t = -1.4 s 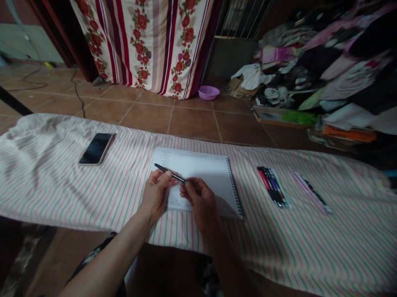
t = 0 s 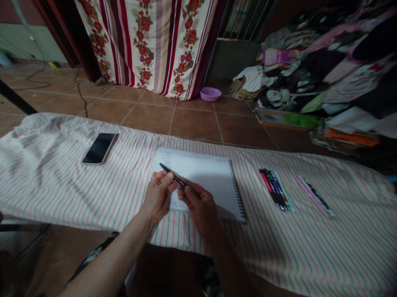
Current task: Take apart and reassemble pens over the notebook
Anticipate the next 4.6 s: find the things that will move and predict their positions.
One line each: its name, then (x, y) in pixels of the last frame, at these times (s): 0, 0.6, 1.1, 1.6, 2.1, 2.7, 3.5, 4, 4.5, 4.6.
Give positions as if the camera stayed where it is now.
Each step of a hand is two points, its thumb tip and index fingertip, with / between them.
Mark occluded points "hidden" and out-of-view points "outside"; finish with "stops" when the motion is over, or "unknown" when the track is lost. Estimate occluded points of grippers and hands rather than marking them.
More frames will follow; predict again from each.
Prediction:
black pen: (174, 176) (172, 177) (169, 175) (165, 174) (176, 172) (166, 184) (155, 186) (131, 180) (134, 180) (135, 180)
left hand: (176, 173)/(173, 178) (175, 175)/(173, 177) (172, 174)/(170, 176) (169, 172)/(167, 175) (178, 189)/(180, 188) (165, 191)/(170, 184) (153, 190)/(158, 185) (131, 183)/(134, 178) (132, 184)/(137, 179) (133, 184)/(138, 180)
right hand: (185, 187)/(181, 179) (183, 187)/(181, 182) (181, 184)/(180, 181) (179, 181)/(179, 178) (189, 178)/(190, 176) (175, 184)/(171, 185) (174, 179)/(171, 180) (151, 186)/(148, 181) (155, 181)/(155, 179) (158, 178)/(158, 175)

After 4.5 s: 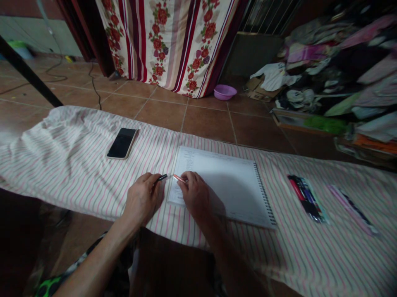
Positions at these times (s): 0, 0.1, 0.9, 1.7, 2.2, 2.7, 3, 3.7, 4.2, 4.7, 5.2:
black pen: (160, 178) (161, 178) (195, 184) (197, 186) (198, 187) (198, 187) (198, 190) (199, 193) (199, 195) (202, 192) (203, 177)
small copper pen cap: (177, 177) (182, 174) (216, 185) (214, 187) (211, 187) (209, 188) (210, 192) (210, 195) (213, 197) hidden hidden
left hand: (159, 182)/(162, 177) (161, 182)/(164, 178) (191, 190)/(197, 182) (194, 192)/(199, 183) (194, 192)/(198, 185) (195, 192)/(198, 187) (194, 193)/(200, 189) (191, 198)/(199, 192) (193, 200)/(200, 191) (201, 193)/(201, 191) (208, 184)/(210, 167)
right hand: (180, 180)/(180, 179) (184, 178)/(183, 174) (220, 184)/(217, 179) (218, 185)/(216, 181) (215, 187)/(212, 182) (211, 192)/(208, 184) (212, 194)/(206, 187) (212, 194)/(205, 199) (213, 193)/(209, 193) (211, 196)/(205, 195) (215, 189)/(207, 186)

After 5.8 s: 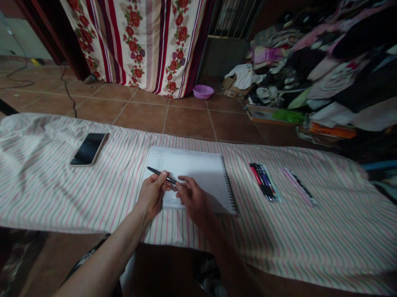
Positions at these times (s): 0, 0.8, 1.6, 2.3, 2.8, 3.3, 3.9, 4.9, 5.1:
left hand: (168, 171)/(168, 176) (171, 173)/(172, 177) (169, 174)/(168, 179) (165, 175)/(168, 176) (172, 175)/(168, 186) (174, 177)/(172, 182) (175, 177)/(175, 174) (169, 175)/(169, 172) (166, 174)/(166, 170)

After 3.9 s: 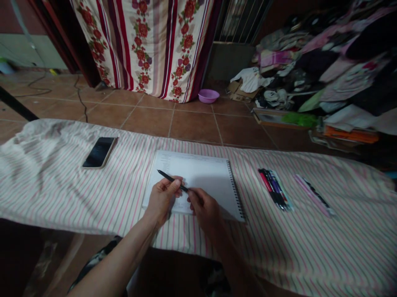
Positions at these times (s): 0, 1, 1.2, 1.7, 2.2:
left hand: (182, 181)/(181, 179) (176, 179)/(175, 176) (173, 179)/(173, 175) (175, 180)/(174, 176) (175, 183)/(174, 178)
right hand: (189, 192)/(185, 194) (191, 192)/(188, 185) (190, 192)/(187, 185) (193, 186)/(186, 196) (190, 187)/(186, 196)

